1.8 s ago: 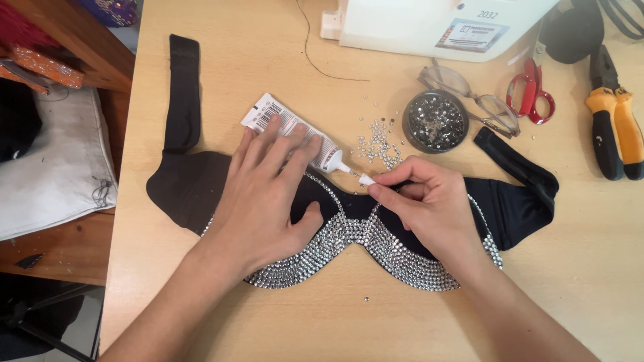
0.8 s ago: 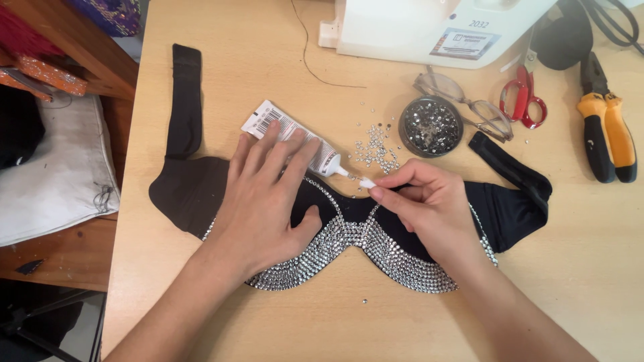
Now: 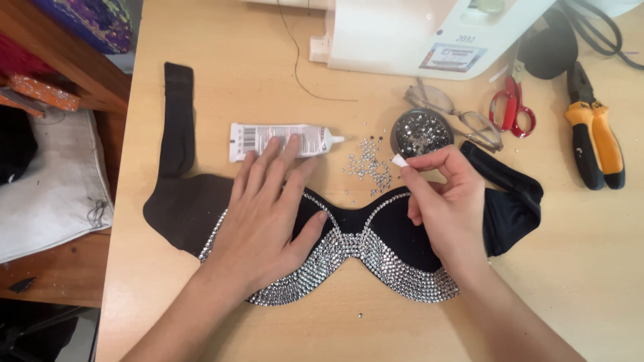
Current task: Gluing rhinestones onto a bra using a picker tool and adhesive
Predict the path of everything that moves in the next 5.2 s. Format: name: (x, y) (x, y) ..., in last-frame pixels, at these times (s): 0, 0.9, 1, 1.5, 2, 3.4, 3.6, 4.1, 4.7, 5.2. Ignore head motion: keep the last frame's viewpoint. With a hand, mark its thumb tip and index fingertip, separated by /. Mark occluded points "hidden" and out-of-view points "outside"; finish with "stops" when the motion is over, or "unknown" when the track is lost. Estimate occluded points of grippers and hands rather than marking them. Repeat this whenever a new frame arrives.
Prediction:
white glue tube: (283, 141) (285, 120) (285, 119) (285, 128) (275, 130) stops
small white picker tool: (399, 161) (380, 135) (380, 134) (382, 141) (366, 208) (344, 236) (343, 237) (340, 238) (353, 210) (353, 195)
black bra with rhinestones: (351, 241) (351, 241) (351, 241) (351, 241) (351, 241) (334, 251) stops
left hand: (323, 214)/(315, 164) (326, 198)/(321, 137) (326, 196)/(321, 139) (326, 206)/(321, 149) (317, 236)/(324, 193) (287, 240)/(315, 251) (275, 244)/(319, 257) (277, 247)/(331, 254) (286, 245)/(327, 251) (283, 244)/(327, 248)
right hand: (405, 167)/(412, 171) (390, 143)/(386, 146) (388, 144)/(386, 145) (390, 150)/(390, 148) (375, 208)/(376, 202) (346, 231)/(348, 231) (347, 234)/(348, 234) (347, 237)/(349, 235) (362, 207)/(370, 208) (362, 204)/(349, 194)

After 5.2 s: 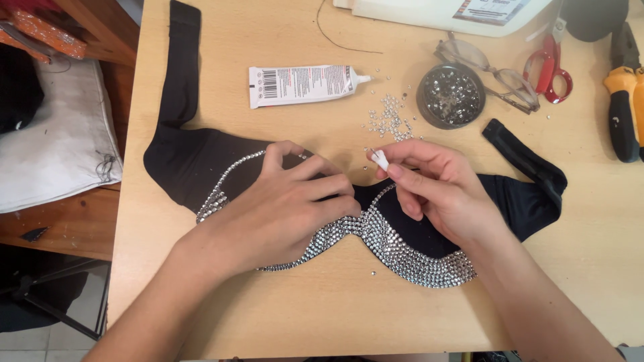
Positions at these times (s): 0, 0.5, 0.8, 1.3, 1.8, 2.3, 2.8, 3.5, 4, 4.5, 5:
small white picker tool: (380, 159) (375, 174) (375, 173) (378, 184) (362, 197) stops
left hand: (306, 205)/(352, 211) (313, 205)/(349, 211) (309, 204)/(351, 212) (312, 205)/(353, 213) (311, 204)/(356, 216) (297, 199)/(321, 215) (296, 201)/(315, 209) (288, 199)/(313, 207) (292, 197)/(313, 207) (283, 202)/(321, 216) (294, 202)/(324, 222)
right hand: (390, 168)/(375, 158) (380, 184)/(376, 171) (379, 186)/(374, 170) (372, 195)/(379, 181) (361, 208)/(368, 198) (356, 206)/(370, 201) (360, 205)/(371, 198) (357, 205)/(372, 200) (354, 208)/(366, 201) (359, 207)/(370, 202) (358, 209)/(371, 203)

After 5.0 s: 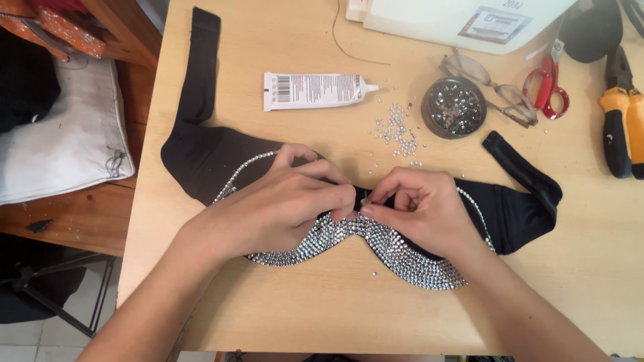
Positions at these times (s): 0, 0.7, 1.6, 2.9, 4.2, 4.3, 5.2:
small white picker tool: (365, 202) (359, 199) (353, 202) (359, 203) (354, 207) (354, 206) (355, 213)
left hand: (303, 202)/(332, 222) (304, 198)/(316, 196) stops
right hand: (362, 212)/(376, 208) (360, 204)/(369, 196) (351, 207)/(363, 206) (356, 209)/(368, 206) (353, 211)/(362, 208) (353, 212)/(364, 207) (353, 216)/(362, 214)

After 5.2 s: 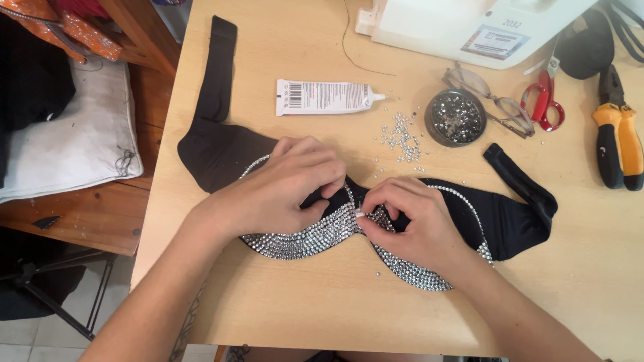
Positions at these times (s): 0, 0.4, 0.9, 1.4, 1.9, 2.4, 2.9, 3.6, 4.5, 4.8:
white glue tube: (325, 98) (325, 98) (325, 98) (325, 98) (325, 98) (327, 97) (326, 111) (336, 119) (327, 109) (325, 112)
small white picker tool: (360, 214) (365, 212) (369, 209) (360, 208) (404, 181) (427, 148) (438, 142) (441, 143) (437, 131) (411, 144)
black bra with rhinestones: (358, 221) (359, 221) (359, 220) (360, 222) (366, 219) (391, 215) stops
left hand: (316, 197)/(320, 198) (316, 199)/(320, 199) (318, 199)/(320, 201) (326, 202)/(320, 196) (330, 208)/(324, 197) (333, 149)/(327, 92) (338, 154)/(346, 111) (348, 167)/(358, 126) (363, 163)/(344, 103) (363, 168)/(343, 105)
right hand: (358, 218)/(367, 215) (365, 216)/(373, 214) (369, 209)/(376, 206) (360, 212)/(368, 209) (403, 180)/(421, 170) (428, 152)/(439, 149) (447, 140)/(447, 148) (447, 146)/(450, 142) (447, 135)/(434, 137) (420, 151)/(417, 148)

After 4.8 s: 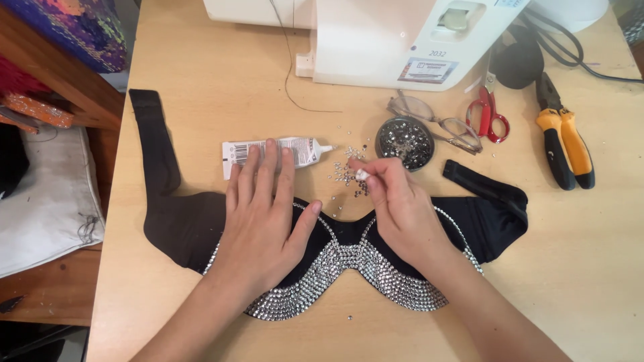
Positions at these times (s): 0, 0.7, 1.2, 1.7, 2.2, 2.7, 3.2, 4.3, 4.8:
white glue tube: (273, 156) (272, 158) (272, 168) stops
small white picker tool: (361, 175) (380, 165) (364, 187) (349, 192) (348, 192) (348, 192) (349, 193) (347, 191) (368, 174)
left hand: (317, 206)/(288, 147) (312, 207)/(289, 152) (310, 209)/(310, 160) (305, 210)/(303, 168) (302, 209)/(303, 168) (301, 209)/(302, 170) (301, 209)/(302, 170) (303, 209)/(305, 164) (303, 210)/(296, 159)
right hand: (371, 181)/(368, 177) (388, 168)/(385, 170) (365, 190)/(369, 189) (352, 200)/(358, 200) (350, 199)/(357, 200) (350, 199)/(357, 201) (353, 200)/(359, 200) (352, 198)/(355, 197) (371, 180)/(381, 189)

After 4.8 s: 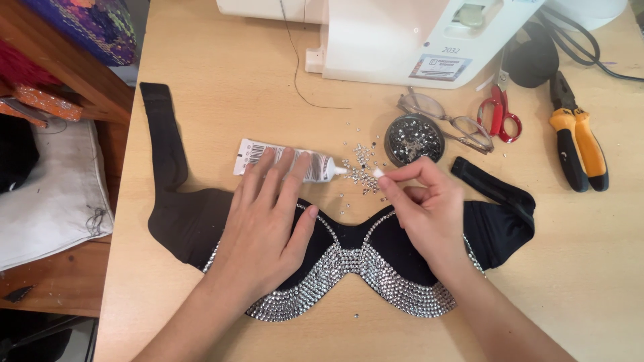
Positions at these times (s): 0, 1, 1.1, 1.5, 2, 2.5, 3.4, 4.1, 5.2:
small white picker tool: (378, 173) (375, 171) (378, 170) (384, 180) (361, 234) (353, 237) (349, 239) (350, 239) (368, 219)
left hand: (313, 208)/(307, 156) (312, 205)/(301, 162) (311, 205)/(303, 164) (311, 201)/(306, 208) (325, 250)/(325, 238) (317, 239)/(313, 246) (306, 248)/(340, 251) (310, 246)/(322, 249) (309, 254)/(338, 245)
right hand: (382, 179)/(391, 188) (379, 175)/(384, 177) (380, 176)/(388, 176) (392, 181)/(392, 178) (364, 229)/(363, 231) (354, 233)/(356, 236) (353, 235)/(361, 241) (353, 233)/(361, 237) (373, 211)/(375, 210)

